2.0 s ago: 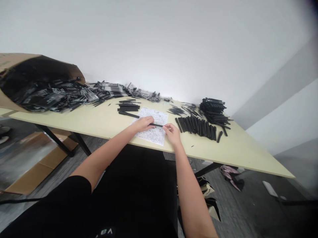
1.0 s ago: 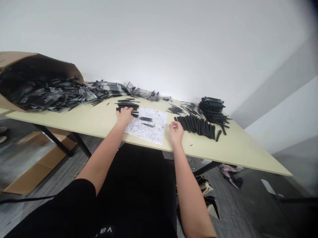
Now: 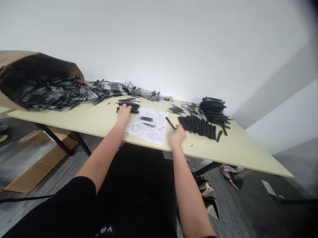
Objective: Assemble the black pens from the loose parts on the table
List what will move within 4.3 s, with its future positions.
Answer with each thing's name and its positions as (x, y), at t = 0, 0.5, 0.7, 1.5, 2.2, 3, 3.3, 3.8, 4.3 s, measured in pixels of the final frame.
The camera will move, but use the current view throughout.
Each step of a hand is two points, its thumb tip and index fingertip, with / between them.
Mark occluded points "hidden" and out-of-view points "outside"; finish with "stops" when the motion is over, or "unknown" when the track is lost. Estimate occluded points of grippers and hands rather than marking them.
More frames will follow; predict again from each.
black pen barrel: (170, 123) (166, 120) (159, 123) (159, 124) (161, 123) (160, 123) (160, 123) (160, 122) (165, 122)
left hand: (127, 111)/(132, 109) (138, 114)/(140, 111) (147, 120)/(149, 116) stops
right hand: (176, 130)/(174, 125) (174, 129)/(171, 124) (167, 127)/(163, 125) (166, 124)/(166, 132) (169, 122)/(166, 129) (167, 124)/(167, 128) (168, 123)/(168, 125) (166, 124)/(170, 121) (169, 124)/(169, 124)

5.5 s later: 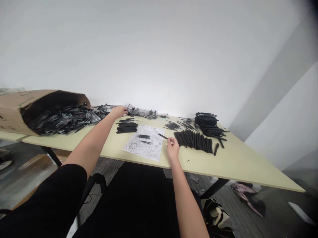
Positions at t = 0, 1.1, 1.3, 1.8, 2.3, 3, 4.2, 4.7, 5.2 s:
black pen barrel: (164, 137) (164, 137) (164, 137) (163, 137) (163, 137) (166, 143) (164, 144) (162, 145) (155, 143)
black pen front piece: hidden (124, 107) (125, 107) (125, 108) (136, 120) (145, 140) stops
left hand: (127, 111)/(126, 112) (123, 107)/(124, 107) (124, 107)/(124, 107) (125, 109)/(124, 109) (134, 119)/(135, 120) (142, 139)/(143, 140) (141, 142)/(142, 144) stops
right hand: (168, 139)/(168, 139) (168, 139)/(168, 140) (168, 139)/(168, 140) (169, 139)/(168, 139) (168, 139)/(167, 139) (172, 141)/(170, 141) (170, 141)/(168, 143) (167, 142)/(165, 143) (160, 144)/(160, 144)

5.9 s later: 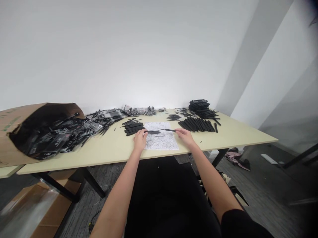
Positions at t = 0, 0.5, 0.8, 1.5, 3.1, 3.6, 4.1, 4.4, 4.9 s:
black pen barrel: (170, 130) (169, 131) (168, 132) (167, 137) stops
black pen front piece: (151, 132) (153, 132) (153, 132) (157, 137) stops
left hand: (146, 132)/(147, 131) (148, 133)/(149, 131) (148, 134)/(150, 132) (153, 138)/(155, 137) unknown
right hand: (176, 132)/(174, 131) (175, 133)/(173, 132) (174, 133)/(172, 132) (171, 137)/(170, 136) (173, 135)/(173, 135) stops

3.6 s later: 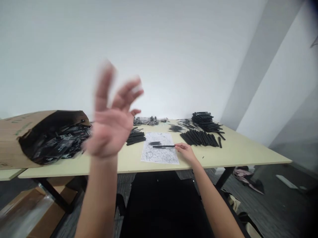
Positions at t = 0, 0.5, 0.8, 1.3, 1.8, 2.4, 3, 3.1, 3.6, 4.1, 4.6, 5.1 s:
left hand: (125, 114)/(121, 83) (154, 150)/(157, 149) stops
right hand: (175, 147)/(175, 146) (175, 147)/(174, 145) (175, 149)/(174, 146) (174, 147)/(174, 147) (174, 147)/(174, 148) (175, 148)/(175, 147) (175, 146)/(176, 153) (175, 147)/(175, 149) (174, 147)/(176, 152) (173, 149)/(175, 149) (175, 147)/(176, 152) (174, 149)/(175, 152)

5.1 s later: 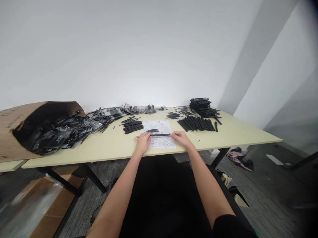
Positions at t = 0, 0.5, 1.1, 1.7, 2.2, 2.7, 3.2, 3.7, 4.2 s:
black pen barrel: (165, 134) (166, 134) (156, 124) (131, 125) (131, 131) hidden hidden hidden hidden
black pen front piece: (154, 135) (155, 135) (147, 129) (123, 128) hidden hidden hidden hidden hidden
left hand: (150, 136)/(153, 136) (150, 136)/(153, 135) (143, 132)/(144, 130) (123, 129)/(124, 126) (129, 133)/(130, 131) (130, 134)/(133, 135) (130, 134)/(131, 134) (129, 134)/(128, 132) (129, 134)/(127, 131)
right hand: (170, 135)/(172, 138) (169, 136)/(171, 136) (170, 135)/(171, 134) (170, 134)/(171, 135) (172, 132)/(173, 133) (183, 131)/(185, 126) (180, 132)/(183, 131) (180, 132)/(182, 133) (184, 134)/(183, 131)

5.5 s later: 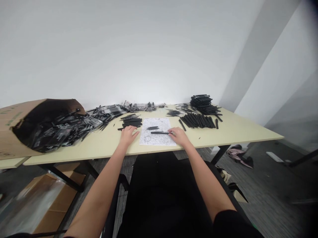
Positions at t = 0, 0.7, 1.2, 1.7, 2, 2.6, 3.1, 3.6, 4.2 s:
left hand: (138, 132)/(137, 130) (135, 131)/(136, 131) (148, 131)/(149, 129) (155, 136)/(158, 133) (154, 135)/(156, 133) (154, 133)/(156, 133) stops

